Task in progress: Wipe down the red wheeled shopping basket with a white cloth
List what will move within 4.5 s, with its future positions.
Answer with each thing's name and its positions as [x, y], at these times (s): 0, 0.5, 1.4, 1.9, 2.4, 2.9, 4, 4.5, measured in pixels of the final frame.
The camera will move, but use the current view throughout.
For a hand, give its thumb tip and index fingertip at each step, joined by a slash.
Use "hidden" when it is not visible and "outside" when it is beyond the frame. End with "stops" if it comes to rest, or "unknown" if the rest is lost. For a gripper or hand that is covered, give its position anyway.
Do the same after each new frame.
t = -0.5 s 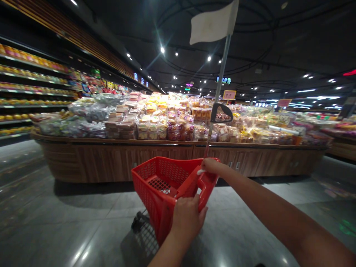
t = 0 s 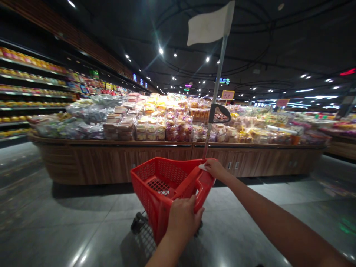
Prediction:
red wheeled shopping basket with flag pole: [167, 193] [170, 192] [176, 189] [176, 189] [179, 189] [181, 188] [177, 185] [175, 185]
white cloth: [203, 168] [203, 175] [214, 178] [216, 176] [217, 178] [214, 179] [199, 175] [187, 178]
left hand: [201, 209]/[196, 199] [200, 208]/[196, 200] [201, 206]/[195, 196] [195, 210]/[188, 199] [186, 211]/[181, 200] [174, 208]/[172, 202] [186, 200]/[174, 194] [186, 200]/[173, 195]
right hand: [206, 168]/[203, 169] [208, 175]/[206, 176] [215, 184]/[212, 182] [215, 178]/[215, 179] [215, 181]/[216, 181] [215, 181]/[213, 179] [202, 178]/[200, 179] [189, 178]/[188, 179]

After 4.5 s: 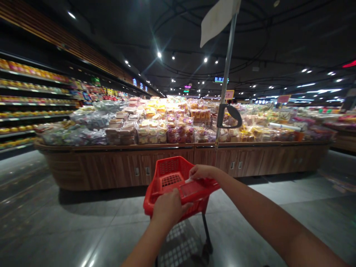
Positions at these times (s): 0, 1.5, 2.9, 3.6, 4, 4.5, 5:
white cloth: [189, 180] [211, 179] [224, 178] [216, 196] [221, 191] [215, 173] [212, 174]
left hand: [190, 203]/[177, 198] [185, 199]/[173, 196] [185, 199]/[173, 194] [188, 202]/[176, 197] [187, 203]/[175, 198] [184, 204]/[172, 199] [176, 207]/[164, 199]
right hand: [192, 181]/[191, 181] [219, 177]/[217, 180] [225, 184]/[223, 180] [220, 189]/[218, 191] [226, 184]/[225, 187] [216, 173]/[215, 174] [214, 175]/[212, 179]

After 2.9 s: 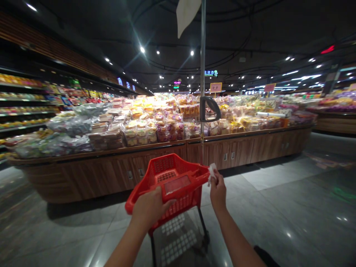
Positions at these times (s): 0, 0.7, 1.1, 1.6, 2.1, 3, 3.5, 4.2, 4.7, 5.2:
red wheeled shopping basket with flag pole: [170, 187] [169, 189] [167, 188] [165, 189] [162, 191] [161, 191] [158, 190] stops
white cloth: [212, 172] [204, 191] [210, 185] [203, 168] [200, 170] [192, 185] [176, 192] [186, 187] [193, 183] [191, 191]
left hand: [172, 199]/[160, 195] [175, 201]/[163, 197] [174, 202]/[162, 199] [171, 203]/[159, 201] [163, 208]/[151, 202] [148, 210]/[143, 194] [179, 204]/[173, 187] [167, 206]/[164, 193] [170, 206]/[166, 193] [185, 191]/[183, 199]
right hand: [212, 177]/[211, 174] [208, 183]/[206, 185] [214, 177]/[213, 180] [204, 167]/[203, 169] [202, 170]/[200, 175] [198, 183]/[196, 187] [179, 192]/[180, 193] unknown

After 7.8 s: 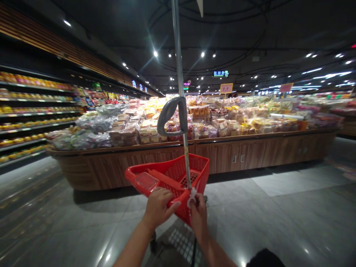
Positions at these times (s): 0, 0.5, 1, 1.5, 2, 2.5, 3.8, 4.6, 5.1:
red wheeled shopping basket with flag pole: [174, 185] [176, 186] [178, 192] [188, 194] [192, 195] [192, 192] [193, 192] [195, 197] [195, 193]
white cloth: [190, 187] [187, 185] [185, 191] [189, 189] [193, 189] [195, 191] [164, 193] [167, 169] [169, 167]
left hand: [179, 202]/[172, 205] [187, 197]/[182, 199] [173, 201]/[166, 209] [165, 197]/[161, 202] [172, 192]/[167, 199] [168, 189]/[160, 195] [161, 195]/[156, 199] [161, 199]/[154, 205] [163, 201]/[155, 207]

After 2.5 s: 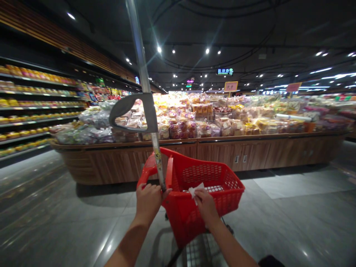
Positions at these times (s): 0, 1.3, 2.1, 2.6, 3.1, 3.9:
red wheeled shopping basket with flag pole: [194, 193] [195, 193] [197, 200] [198, 196] [201, 199] [200, 201]
white cloth: [196, 191] [165, 192] [168, 168] [170, 166] [171, 173] [168, 194]
left hand: [168, 189]/[160, 194] [161, 195]/[156, 199] [161, 199]/[153, 205] [162, 201]/[155, 207] [162, 200]/[156, 206] [161, 194]/[157, 199]
right hand: [198, 196]/[193, 194] [167, 188]/[164, 192] [170, 168]/[171, 172] [173, 165]/[174, 169] [171, 178]/[169, 182] [173, 201]/[165, 206]

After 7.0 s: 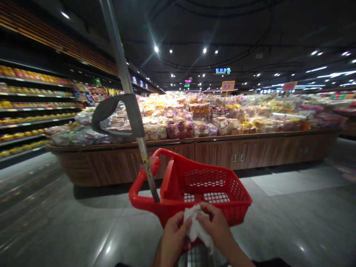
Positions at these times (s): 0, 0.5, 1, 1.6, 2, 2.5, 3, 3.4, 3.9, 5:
red wheeled shopping basket with flag pole: [195, 197] [195, 197] [195, 196] [196, 195] [193, 194] [194, 195] [190, 195] [190, 193] [186, 190] [184, 186]
white cloth: [197, 225] [199, 228] [179, 199] [173, 196] [188, 197] [202, 201] [198, 200] [207, 196] [215, 205] [215, 199]
left hand: [193, 217]/[194, 220] [183, 220]/[180, 223] [156, 193]/[155, 198] [157, 189]/[155, 193] [157, 187]/[152, 191] [157, 187]/[152, 192] [156, 184]/[151, 190] [181, 200]/[180, 195] [179, 188]/[174, 193] [179, 183]/[173, 188]
right hand: [197, 217]/[194, 208] [204, 219]/[199, 208] [181, 208]/[172, 198] [177, 205]/[169, 193] [196, 209]/[186, 194] [208, 214]/[197, 200] [208, 213]/[196, 199] [210, 207]/[201, 193] [220, 217]/[208, 201] [224, 212]/[211, 198]

